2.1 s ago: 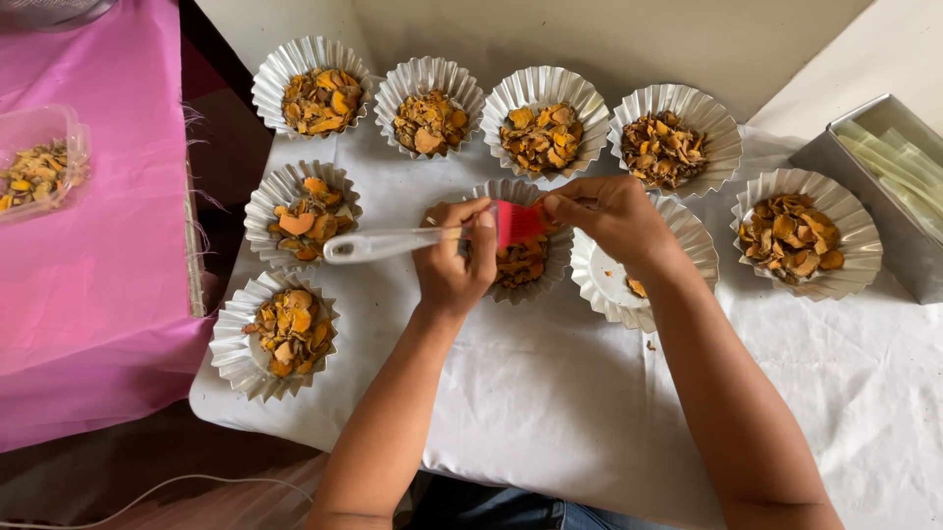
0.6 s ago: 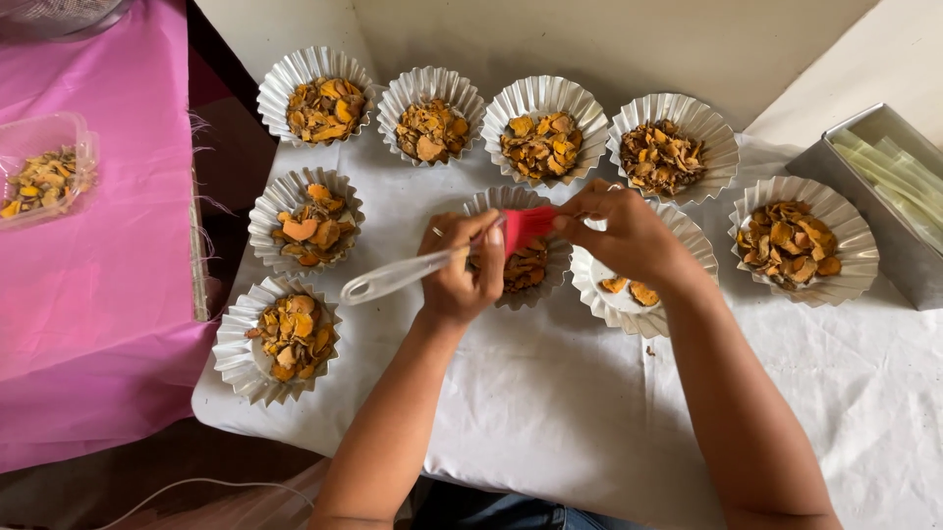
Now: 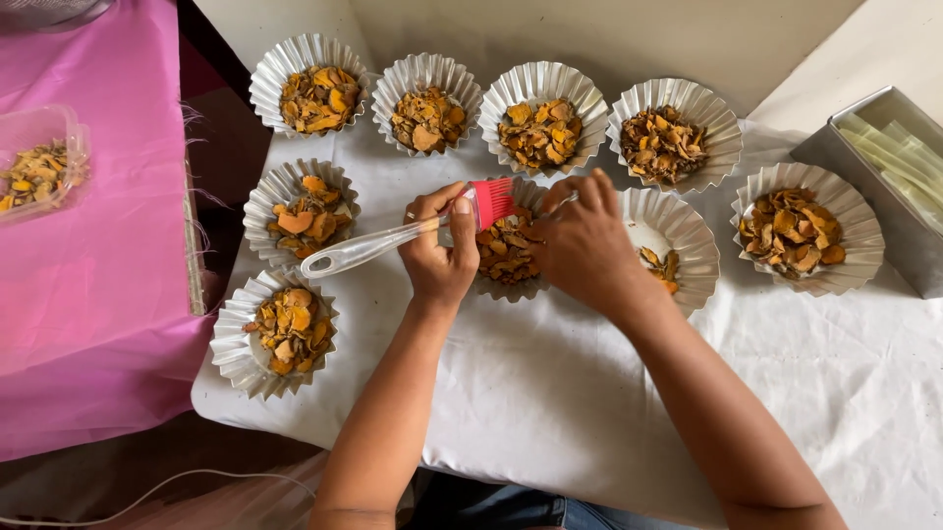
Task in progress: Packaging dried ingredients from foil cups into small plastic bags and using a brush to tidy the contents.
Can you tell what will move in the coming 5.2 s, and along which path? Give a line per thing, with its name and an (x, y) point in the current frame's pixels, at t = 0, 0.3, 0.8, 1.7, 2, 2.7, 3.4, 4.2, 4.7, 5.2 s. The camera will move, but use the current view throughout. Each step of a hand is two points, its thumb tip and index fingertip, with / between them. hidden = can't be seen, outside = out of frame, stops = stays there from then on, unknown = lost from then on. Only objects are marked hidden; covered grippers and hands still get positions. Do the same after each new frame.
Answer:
red silicone brush with clear handle: (413, 231) (410, 232) (405, 233) (406, 231) (429, 248) (423, 213) (444, 227) (426, 236) (434, 264) (427, 245)
dried turmeric slice: hidden hidden hidden hidden hidden hidden hidden hidden (557, 227) (652, 263)
left hand: (462, 199)/(462, 184) (462, 202)/(462, 188) (458, 206)/(459, 191) (460, 205)/(463, 191) (474, 216)/(475, 198) (478, 199)/(481, 186) (494, 208)/(496, 192) (476, 211)/(475, 191) (498, 234)/(502, 219) (481, 220)/(482, 205)
right hand: (531, 245)/(538, 236) (532, 250)/(538, 242) (591, 226)/(598, 223) (529, 232)/(538, 231) (544, 201)/(544, 209) (623, 345)/(634, 320) (666, 327)/(665, 300) (546, 237)/(546, 228) (570, 212)/(574, 208) (660, 245)/(659, 242)

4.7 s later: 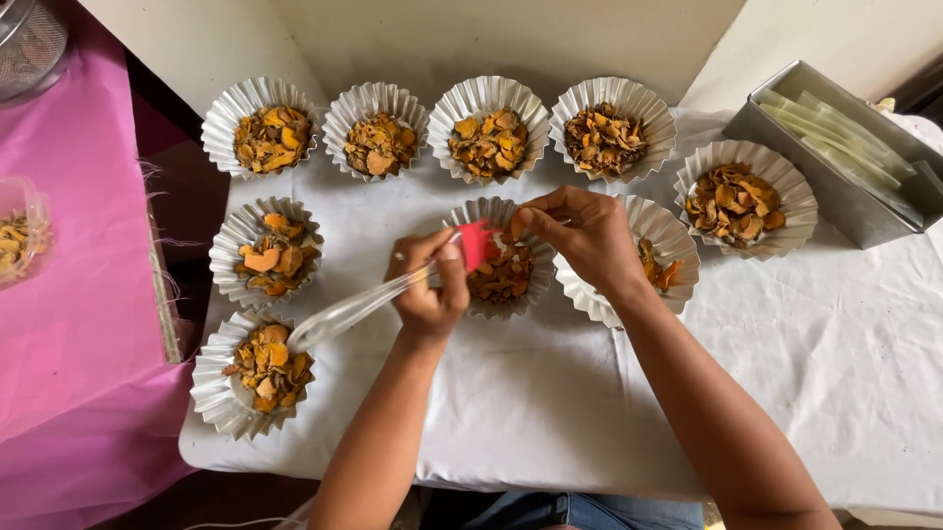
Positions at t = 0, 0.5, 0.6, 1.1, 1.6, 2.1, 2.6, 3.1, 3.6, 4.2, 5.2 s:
red silicone brush with clear handle: (398, 284) (389, 267) (392, 267) (387, 267) (406, 282) (374, 266) (384, 265) (389, 276) (386, 258) (393, 284) (446, 472)
dried turmeric slice: (510, 233) (606, 254) hidden hidden hidden hidden hidden hidden hidden hidden hidden
dried turmeric slice: hidden hidden hidden hidden hidden hidden hidden (506, 236) (620, 249) hidden hidden
left hand: (455, 247)/(457, 232) (437, 236)/(437, 222) (439, 235)/(438, 220) (433, 234)/(433, 221) (455, 246)/(460, 228) (417, 232)/(417, 213) (428, 233)/(429, 213) (439, 243)/(444, 230) (433, 233)/(436, 216) (431, 242)/(419, 210) (457, 481)/(451, 453)
right hand: (519, 217)/(524, 213) (610, 236)/(610, 233) (589, 243)/(586, 232) (488, 265)/(500, 265) (531, 223)/(530, 219) (539, 263)/(537, 254) (505, 271)/(512, 268) (513, 252)/(512, 247) (627, 245)/(662, 257) (658, 402)/(656, 364) (703, 491)/(747, 429)

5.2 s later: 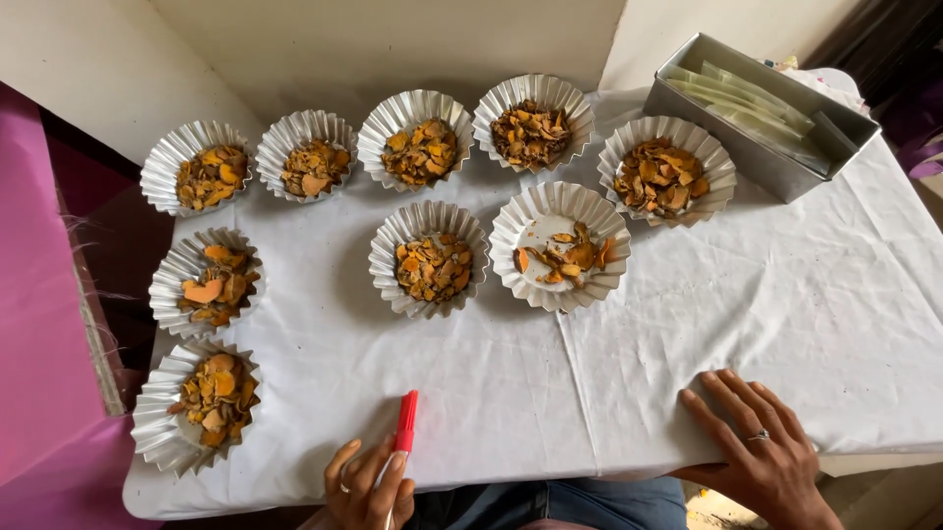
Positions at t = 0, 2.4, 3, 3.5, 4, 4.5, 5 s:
red silicone brush with clear handle: (396, 478) (284, 424) (301, 266) (328, 253) (327, 255) (331, 253) (202, 306)
fluted foil cup of large dried slices: (666, 171) (666, 171) (666, 171) (666, 171) (666, 171) (666, 171) (637, 152)
left hand: (409, 486)/(401, 459) (322, 379)/(317, 347) (342, 228)/(350, 217) (373, 228)/(384, 220) (373, 229)/(383, 222) (371, 236)/(385, 224) (223, 270)/(228, 244)
right hand: (659, 462)/(688, 394) (796, 301)/(824, 262) (553, 327)/(556, 263) (567, 317)/(587, 294) (596, 287)/(607, 250) (656, 234)/(662, 213) (668, 219)/(662, 210)

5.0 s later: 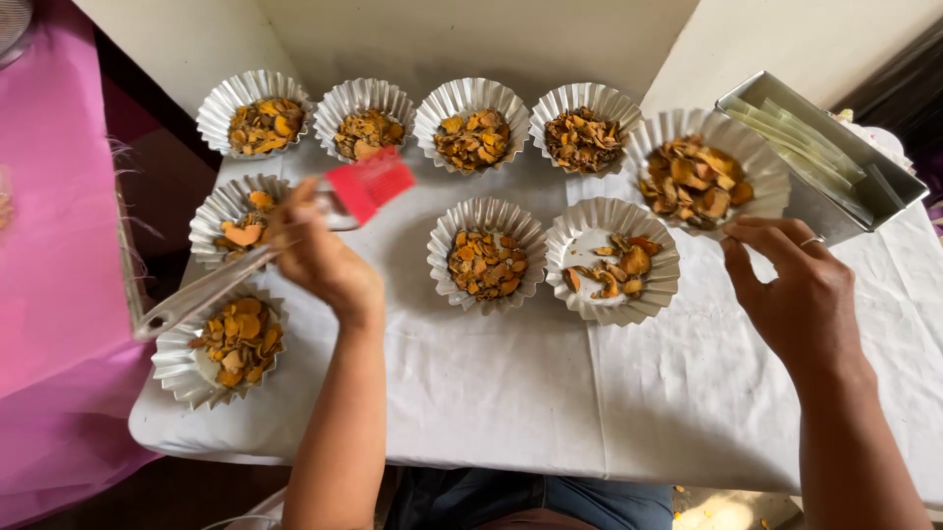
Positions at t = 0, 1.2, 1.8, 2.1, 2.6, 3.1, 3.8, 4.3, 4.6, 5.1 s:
red silicone brush with clear handle: (277, 244) (391, 271) (469, 259) (411, 237) (418, 238) (425, 255) (432, 250) (437, 253) (439, 265) (426, 254)
fluted foil cup of large dried slices: (706, 174) (367, 243) stops
fluted foil cup with a few dried slices: (611, 261) (614, 262) (668, 248) stops
dried turmeric slice: hidden hidden hidden hidden hidden (544, 219) (618, 210) hidden hidden hidden
left hand: (305, 213)/(309, 190) (443, 247)/(444, 218) (517, 245)/(519, 227) (457, 210)/(461, 188) (466, 209)/(469, 189) (475, 226)/(477, 203) (475, 220)/(476, 196) (479, 223)/(478, 199) (487, 238)/(487, 215) (478, 228)/(482, 208)
right hand: (726, 242)/(723, 232) (564, 320)/(578, 287) (659, 322)/(669, 292) (580, 250)/(579, 232) (533, 249)/(536, 238) (552, 214)/(550, 211) (614, 210)/(614, 209) (532, 258)/(540, 252) (537, 221)/(538, 219) (561, 218)/(565, 211)

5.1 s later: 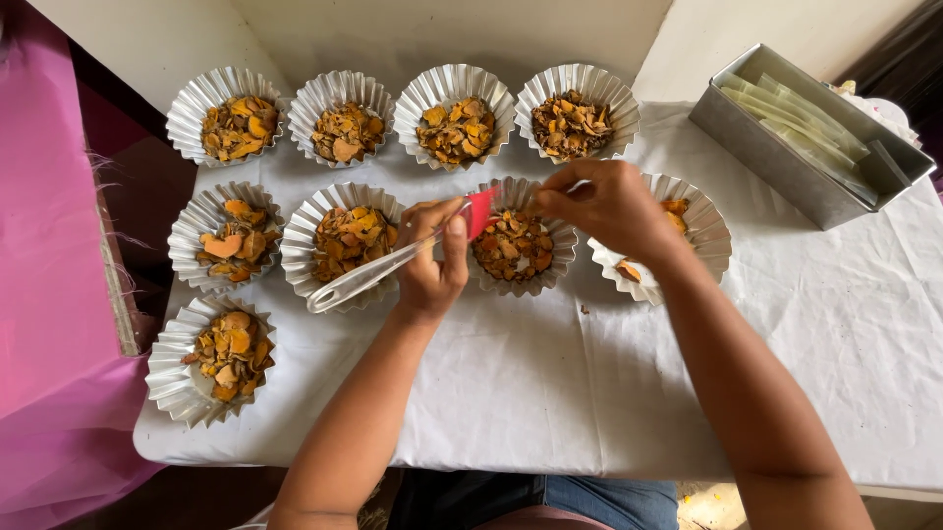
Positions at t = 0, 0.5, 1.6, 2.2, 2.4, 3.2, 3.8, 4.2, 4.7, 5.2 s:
red silicone brush with clear handle: (405, 253) (411, 250) (427, 265) (415, 252) (411, 252) (408, 253) (411, 253) (412, 257) (424, 262) (424, 262)
dried turmeric slice: hidden hidden hidden hidden hidden hidden hidden (511, 223) (522, 206) (543, 181)
left hand: (457, 223)/(460, 202) (454, 218)/(453, 193) (473, 232)/(474, 210) (459, 219)/(458, 195) (456, 220)/(456, 195) (452, 223)/(453, 201) (453, 222)/(455, 197) (456, 224)/(456, 201) (467, 232)/(469, 214) (473, 232)/(475, 213)
right hand: (542, 208)/(547, 199) (596, 199)/(594, 194) (524, 202)/(513, 176) (566, 216)/(548, 200) (513, 251)/(499, 236) (609, 205)/(624, 221) (517, 256)/(519, 236) (519, 227)/(517, 220) (519, 208)/(513, 203) (552, 186)/(545, 176)

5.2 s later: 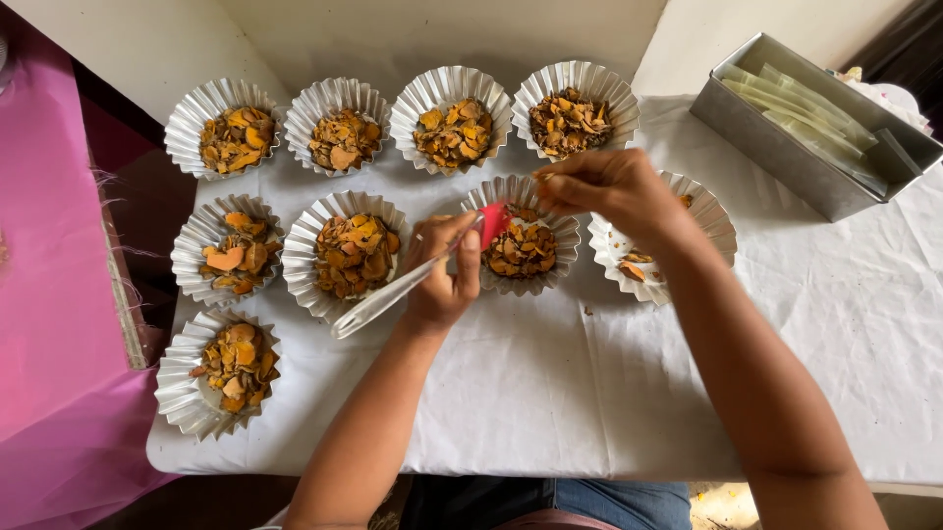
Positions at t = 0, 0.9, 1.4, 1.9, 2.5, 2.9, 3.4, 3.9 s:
red silicone brush with clear handle: (424, 269) (411, 263) (424, 274) (438, 262) (411, 259) (403, 260) (404, 261) (417, 271)
dried turmeric slice: hidden hidden (519, 210) (526, 184) hidden hidden hidden hidden
left hand: (473, 237)/(474, 218) (455, 228)/(454, 205) (467, 240)/(467, 217) (482, 239)/(484, 223) (456, 230)/(454, 207) (442, 227)/(433, 198) (448, 229)/(441, 203) (462, 244)/(464, 221)
right hand: (552, 187)/(544, 177) (501, 252)/(513, 241) (524, 216)/(515, 202) (534, 191)/(528, 185) (636, 199)/(632, 189) (494, 265)/(482, 230) (525, 247)/(525, 238) (524, 212)/(523, 207)

